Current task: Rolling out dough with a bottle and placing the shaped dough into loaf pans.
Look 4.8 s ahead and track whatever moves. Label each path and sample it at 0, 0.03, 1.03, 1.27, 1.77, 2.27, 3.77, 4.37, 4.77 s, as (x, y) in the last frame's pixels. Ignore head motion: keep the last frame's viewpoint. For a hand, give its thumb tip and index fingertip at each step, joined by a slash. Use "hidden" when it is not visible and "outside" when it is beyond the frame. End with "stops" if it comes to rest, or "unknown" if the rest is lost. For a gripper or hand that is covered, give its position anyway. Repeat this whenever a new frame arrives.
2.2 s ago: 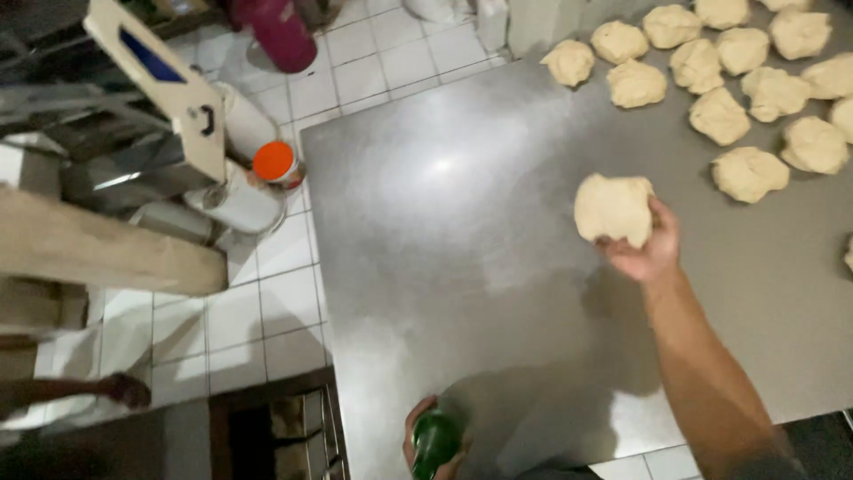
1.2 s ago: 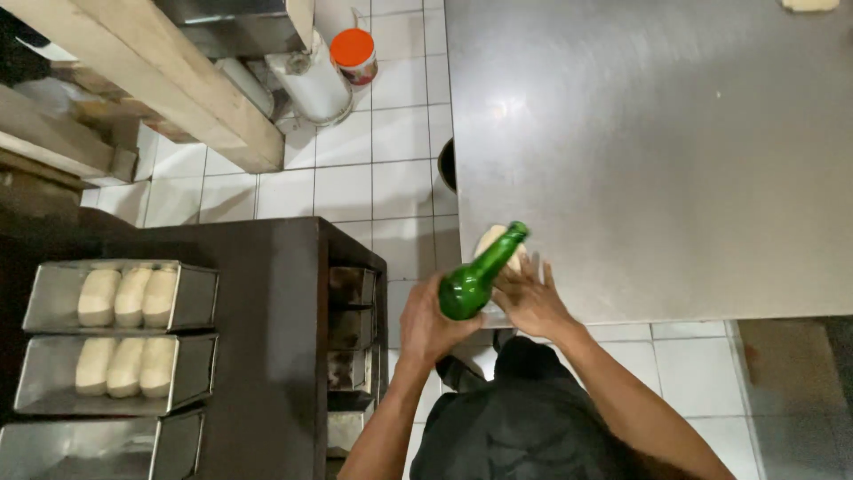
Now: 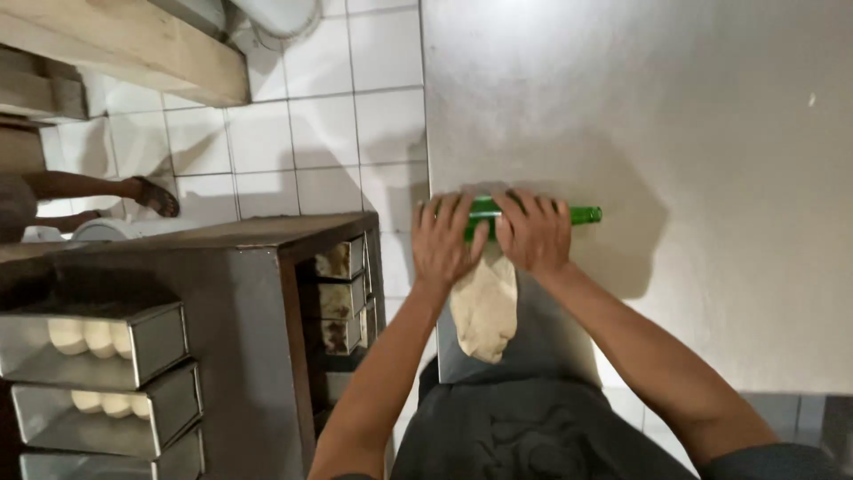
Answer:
green glass bottle: (504, 216) (501, 211) (489, 311) (515, 231) (415, 199) (419, 288) (598, 254) (608, 244) (589, 407)
piece of pale dough: (485, 296) (484, 294) (482, 292) (461, 278) stops
piece of pale dough: outside outside outside outside outside outside (576, 312) (564, 294) (553, 295)
left hand: (485, 223)/(468, 195) (481, 210)/(464, 188) (475, 342)/(462, 303) (495, 265)/(469, 206) (424, 227)/(404, 210) (438, 324)/(424, 302) (579, 233)/(559, 232) (589, 215)/(557, 193) (570, 424)/(565, 396)
right hand: (499, 215)/(497, 194) (497, 202)/(496, 188) (486, 342)/(488, 299) (508, 236)/(512, 195) outside outside (602, 228)/(601, 227) (604, 237)/(606, 225) (586, 428)/(591, 383)

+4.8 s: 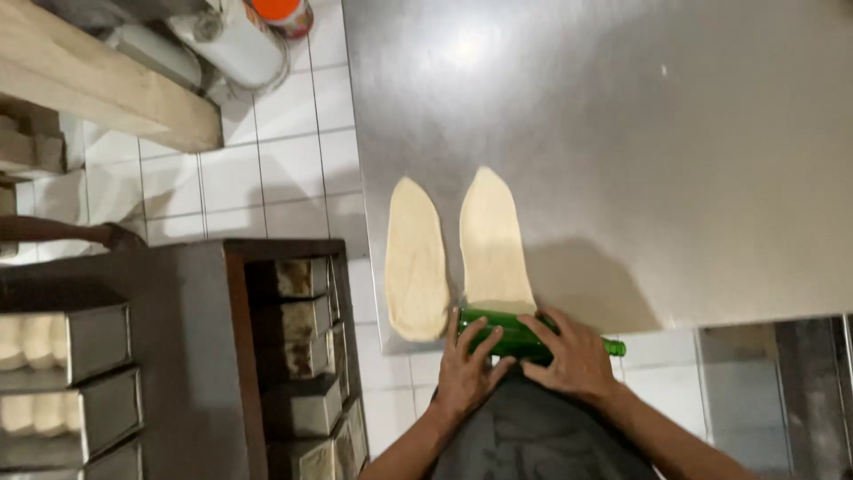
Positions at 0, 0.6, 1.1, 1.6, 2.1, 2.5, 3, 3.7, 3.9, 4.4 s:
green glass bottle: (526, 337) (532, 173) (451, 233) (400, 272) (347, 236) (342, 117) (427, 36) outside (425, 27) (428, 161)
piece of pale dough: (493, 251) (514, 258) stops
piece of pale dough: outside outside outside outside (425, 40) (384, 96) (409, 95) (397, 75) (403, 77) (405, 108)
left hand: (512, 358)/(500, 326) (519, 200)/(489, 145) unknown
right hand: (527, 360)/(526, 313) (561, 103)/(564, 73) outside outside (421, 46)/(429, 7) (409, 131)/(413, 96) (412, 16)/(419, 23) outside (406, 12)/(416, 19) (429, 188)/(426, 142)

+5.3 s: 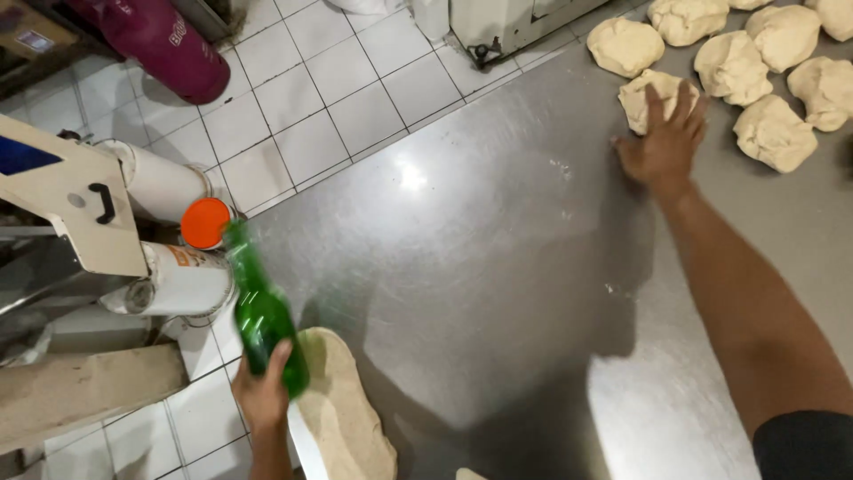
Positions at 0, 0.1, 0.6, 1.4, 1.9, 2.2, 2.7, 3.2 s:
green glass bottle: (265, 320) (251, 394) outside (398, 404) (422, 301) (401, 295) (424, 321) outside
piece of pale dough: (654, 100) (645, 99) (606, 287) (420, 413) (426, 366) (413, 361) (410, 349) (427, 382)
left hand: (285, 343)/(269, 338) (278, 421)/(275, 395) outside outside/(345, 438) (386, 285)/(382, 293) (393, 316)/(375, 290) (369, 297)/(353, 289) outside
right hand: (615, 141)/(652, 85) (630, 128)/(652, 80) (650, 263)/(587, 258) (463, 417)/(456, 387) (398, 274)/(408, 274) (395, 306)/(390, 286) (405, 306)/(412, 292) outside/(471, 453)

